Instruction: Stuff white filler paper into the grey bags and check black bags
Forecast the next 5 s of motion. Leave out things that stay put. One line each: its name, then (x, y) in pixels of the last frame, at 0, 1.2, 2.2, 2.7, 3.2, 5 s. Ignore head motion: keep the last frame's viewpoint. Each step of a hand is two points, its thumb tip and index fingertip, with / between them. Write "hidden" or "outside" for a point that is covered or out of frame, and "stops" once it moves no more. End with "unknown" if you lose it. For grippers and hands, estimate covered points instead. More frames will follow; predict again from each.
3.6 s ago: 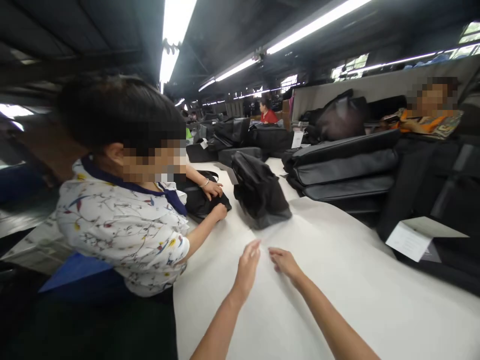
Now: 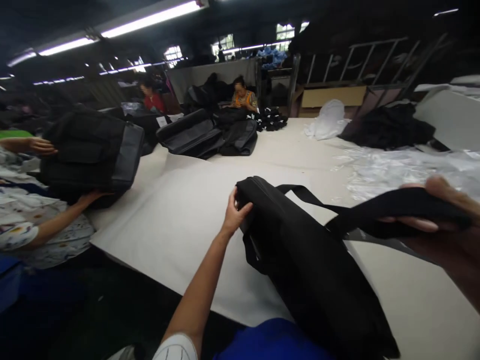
black bag with grey trim and hang tag: (311, 265) (293, 254) (368, 253) (392, 260) (405, 255) (435, 266)
left hand: (250, 200)/(235, 185) (272, 177)/(268, 189) (374, 202)/(352, 209) (350, 214)/(332, 216) (390, 241)/(364, 251) outside
right hand: (431, 179)/(444, 220) (363, 315)/(343, 294) (461, 341)/(452, 329) (374, 307)/(385, 297) (415, 293)/(408, 283) (399, 352)/(420, 359)

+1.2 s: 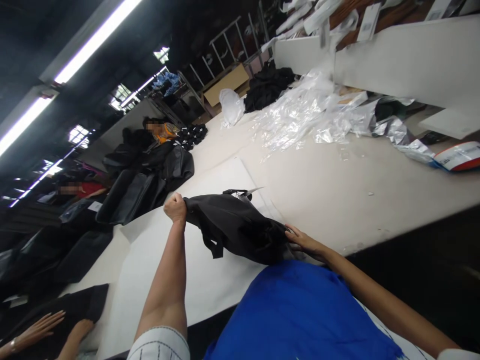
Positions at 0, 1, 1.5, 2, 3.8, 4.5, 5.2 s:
black bag with grey trim and hang tag: (236, 228) (272, 189) (282, 183) (277, 177) (281, 175) (290, 181) (309, 204)
left hand: (176, 194)/(180, 204) (236, 163)/(232, 175) (225, 182)/(224, 189) (246, 182)/(242, 198) (306, 245)/(304, 250) (270, 231)/(273, 237) (262, 223)/(262, 227)
right hand: (285, 229)/(283, 224) (342, 196)/(339, 193) (302, 217)/(310, 203) (306, 191)/(306, 187) (280, 238)/(286, 233) (279, 233)/(296, 230) (280, 238)/(294, 248)

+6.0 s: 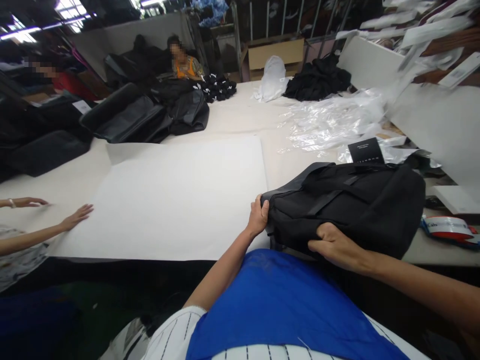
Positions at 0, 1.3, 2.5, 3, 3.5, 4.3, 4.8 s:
black bag with grey trim and hang tag: (345, 208) (303, 180) hidden (278, 178) (294, 173) (300, 169) (309, 174)
left hand: (266, 201)/(261, 194) (256, 237)/(260, 235) unknown
right hand: (312, 244)/(327, 243) (255, 224)/(256, 221) (246, 221)/(237, 218) (267, 233)/(290, 212) (285, 227)/(288, 229) (284, 226)/(290, 227) (291, 221)/(302, 218)

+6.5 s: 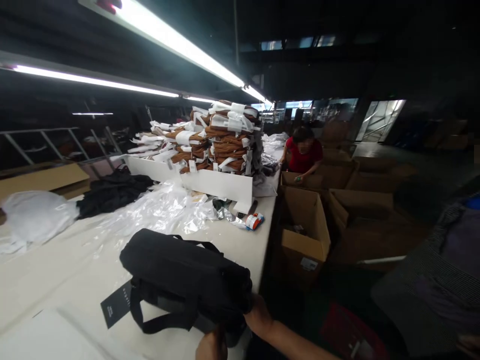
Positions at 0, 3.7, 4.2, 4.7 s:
black bag with grey trim and hang tag: (186, 280) (207, 282) stops
left hand: (216, 334)/(224, 332) outside stops

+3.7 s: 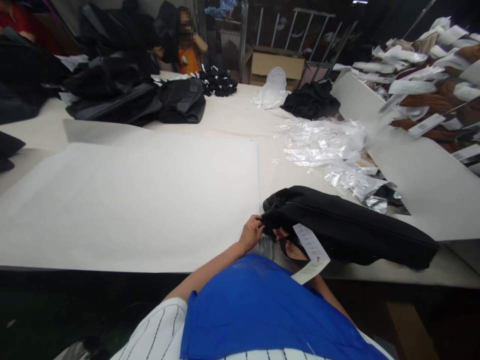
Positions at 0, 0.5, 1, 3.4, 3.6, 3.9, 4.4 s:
black bag with grey trim and hang tag: (345, 228) (346, 228) (345, 230) (333, 238) (335, 225) (320, 207) (314, 216)
left hand: (262, 226)/(264, 228) (261, 226)/(264, 228) (261, 227)/(263, 229) (295, 247)/(296, 214) (308, 227)/(296, 206) (283, 188)/(277, 192) (283, 232)/(271, 222)

